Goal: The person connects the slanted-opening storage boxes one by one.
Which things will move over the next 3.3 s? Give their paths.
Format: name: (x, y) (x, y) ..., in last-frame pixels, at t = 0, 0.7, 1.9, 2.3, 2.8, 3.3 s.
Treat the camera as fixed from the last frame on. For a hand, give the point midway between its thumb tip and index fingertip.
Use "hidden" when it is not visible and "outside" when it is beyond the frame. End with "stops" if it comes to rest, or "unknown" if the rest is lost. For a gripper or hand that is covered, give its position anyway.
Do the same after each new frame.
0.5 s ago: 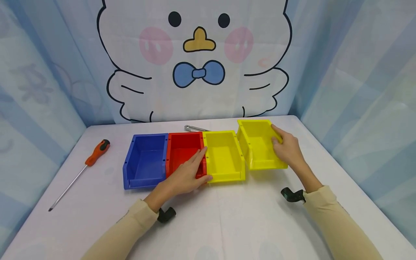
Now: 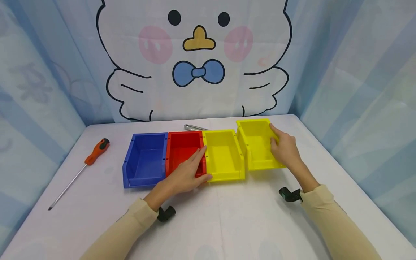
right hand: (271, 130) (270, 134) (240, 131) (239, 132) (238, 134) unknown

